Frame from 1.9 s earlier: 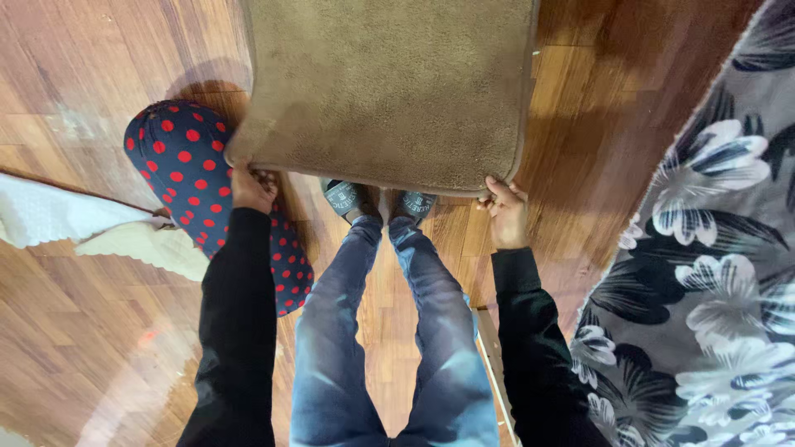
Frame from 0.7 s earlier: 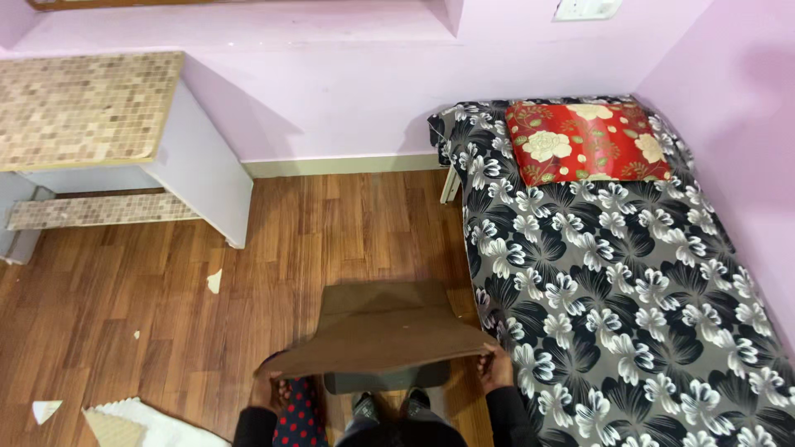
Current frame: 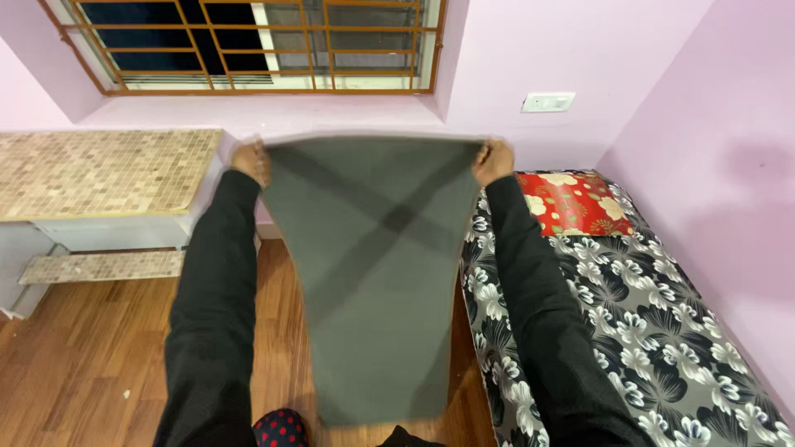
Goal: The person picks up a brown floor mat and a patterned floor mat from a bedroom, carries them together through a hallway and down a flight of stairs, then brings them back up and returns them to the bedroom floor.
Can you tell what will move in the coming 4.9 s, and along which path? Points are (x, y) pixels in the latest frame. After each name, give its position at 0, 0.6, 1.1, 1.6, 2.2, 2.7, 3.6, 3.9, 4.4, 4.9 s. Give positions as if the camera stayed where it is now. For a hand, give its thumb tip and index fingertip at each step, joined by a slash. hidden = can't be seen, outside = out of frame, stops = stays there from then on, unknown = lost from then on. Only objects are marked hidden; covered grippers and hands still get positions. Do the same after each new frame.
brown floor mat: (376, 273) (381, 298) (381, 367) (382, 385) (380, 328) (384, 375) (388, 438) outside outside outside
left hand: (263, 138)/(254, 150) (239, 300)/(237, 311) (303, 395)/(300, 408) (304, 422)/(310, 429) (286, 318)/(287, 333) (311, 441)/outside outside outside outside outside
right hand: (490, 134)/(493, 142) (517, 268)/(512, 263) (465, 384)/(468, 392) (467, 434)/(468, 440) (471, 306)/(469, 310) (468, 443)/outside outside outside outside outside

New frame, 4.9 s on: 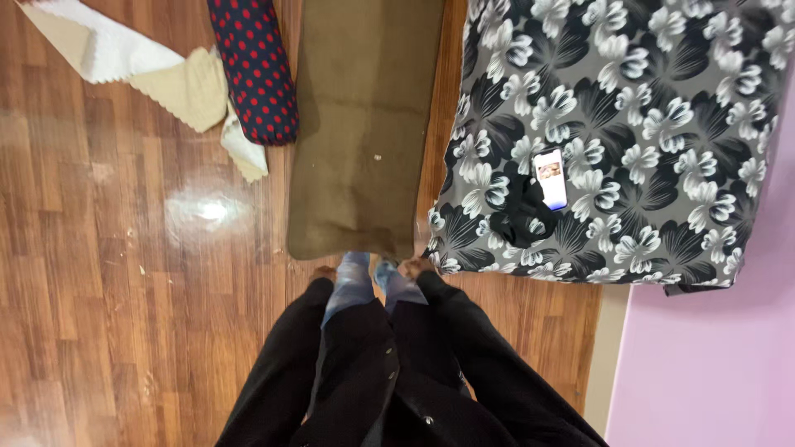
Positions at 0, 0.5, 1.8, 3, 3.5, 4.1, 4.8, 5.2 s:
left hand: (338, 254)/(336, 261) (330, 266)/(324, 269) outside outside outside outside outside outside
right hand: (398, 252)/(401, 255) (432, 274)/(435, 276) (267, 369)/(276, 356) (139, 411)/(140, 410) outside outside outside outside

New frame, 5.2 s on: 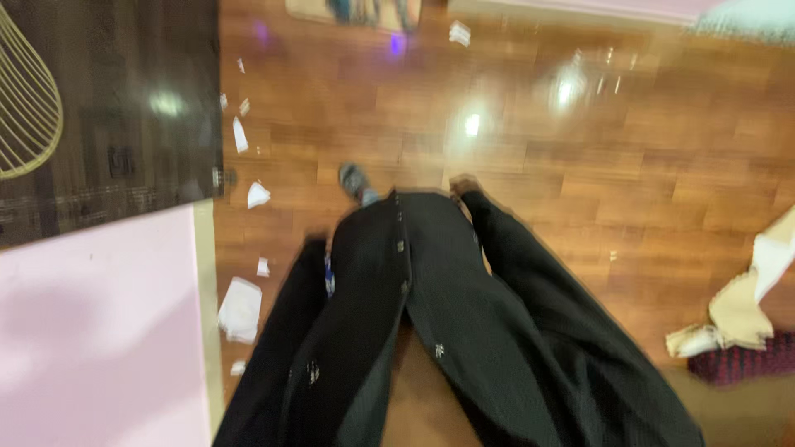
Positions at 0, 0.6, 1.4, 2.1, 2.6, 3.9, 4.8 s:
left hand: (334, 221)/(334, 224) (318, 203)/(320, 208) (281, 86)/(277, 107) outside outside outside outside
right hand: (442, 183)/(445, 187) (409, 154)/(408, 160) (374, 72)/(380, 75) (343, 13)/(347, 23) (321, 18)/(312, 22) outside outside

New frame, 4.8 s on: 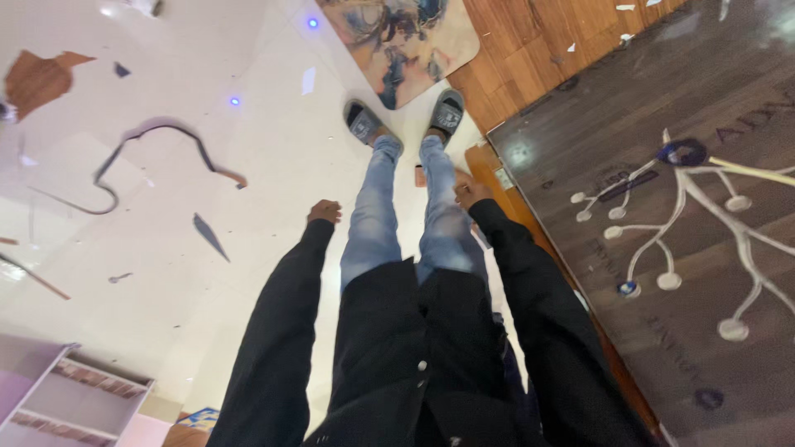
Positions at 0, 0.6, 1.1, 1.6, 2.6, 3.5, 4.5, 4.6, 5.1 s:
beige and blue marble-patterned mat: (395, 35) (395, 35) (395, 35) (388, 2) (375, 1) (295, 234) (7, 257) (10, 289) outside
left hand: (343, 199)/(344, 202) (399, 118)/(400, 123) (388, 127)/(389, 131) (392, 123)/(394, 129) (385, 109)/(380, 125) (292, 137)/(300, 158) (82, 241)/(113, 245) (83, 268)/(108, 270) (157, 388)/(170, 385)
right hand: (454, 184)/(454, 181) (453, 103)/(457, 107) (483, 78)/(489, 76) (471, 65)/(476, 73) (440, 87)/(449, 91) (372, 112)/(382, 131) (49, 15)/(81, 26) (17, 58)/(47, 66) (48, 317)/(60, 312)

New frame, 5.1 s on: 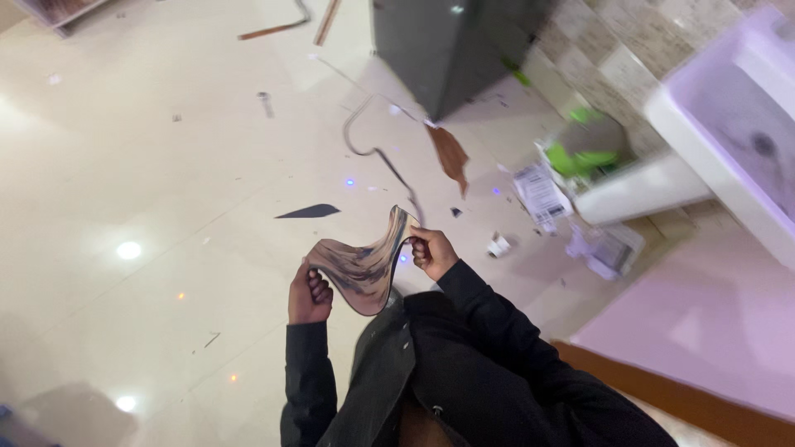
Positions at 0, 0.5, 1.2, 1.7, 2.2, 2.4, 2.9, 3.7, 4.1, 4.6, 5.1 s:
beige and blue marble-patterned mat: (363, 268) (256, 259) (111, 262) (6, 278) outside outside outside outside outside outside outside
left hand: (303, 260)/(309, 278) (155, 298)/(170, 308) outside/(15, 339) outside outside outside outside outside outside outside outside
right hand: (414, 227)/(419, 240) (272, 184)/(282, 193) (68, 190)/(81, 194) outside outside outside outside outside outside outside outside

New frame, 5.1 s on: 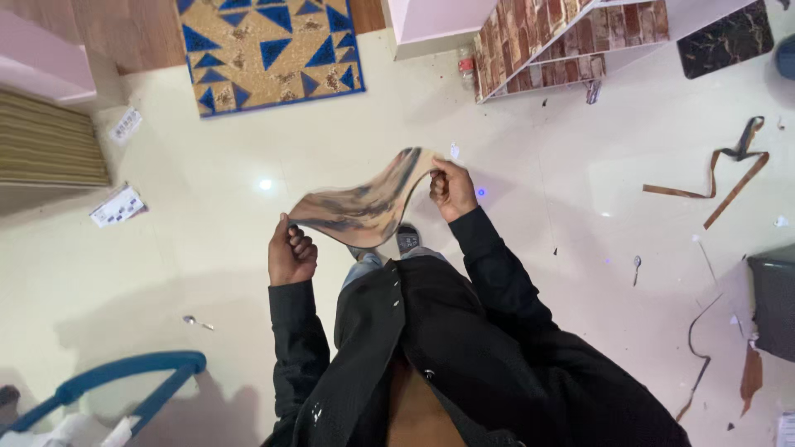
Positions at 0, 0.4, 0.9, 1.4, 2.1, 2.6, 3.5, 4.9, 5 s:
beige and blue marble-patterned mat: (366, 207) (337, 169) (304, 22) outside outside outside outside outside outside
left hand: (279, 215)/(287, 235) (260, 150)/(264, 172) (210, 15)/(218, 35) outside outside outside outside outside outside
right hand: (438, 160)/(440, 174) (434, 115)/(435, 130) outside/(371, 10) outside outside outside outside outside outside

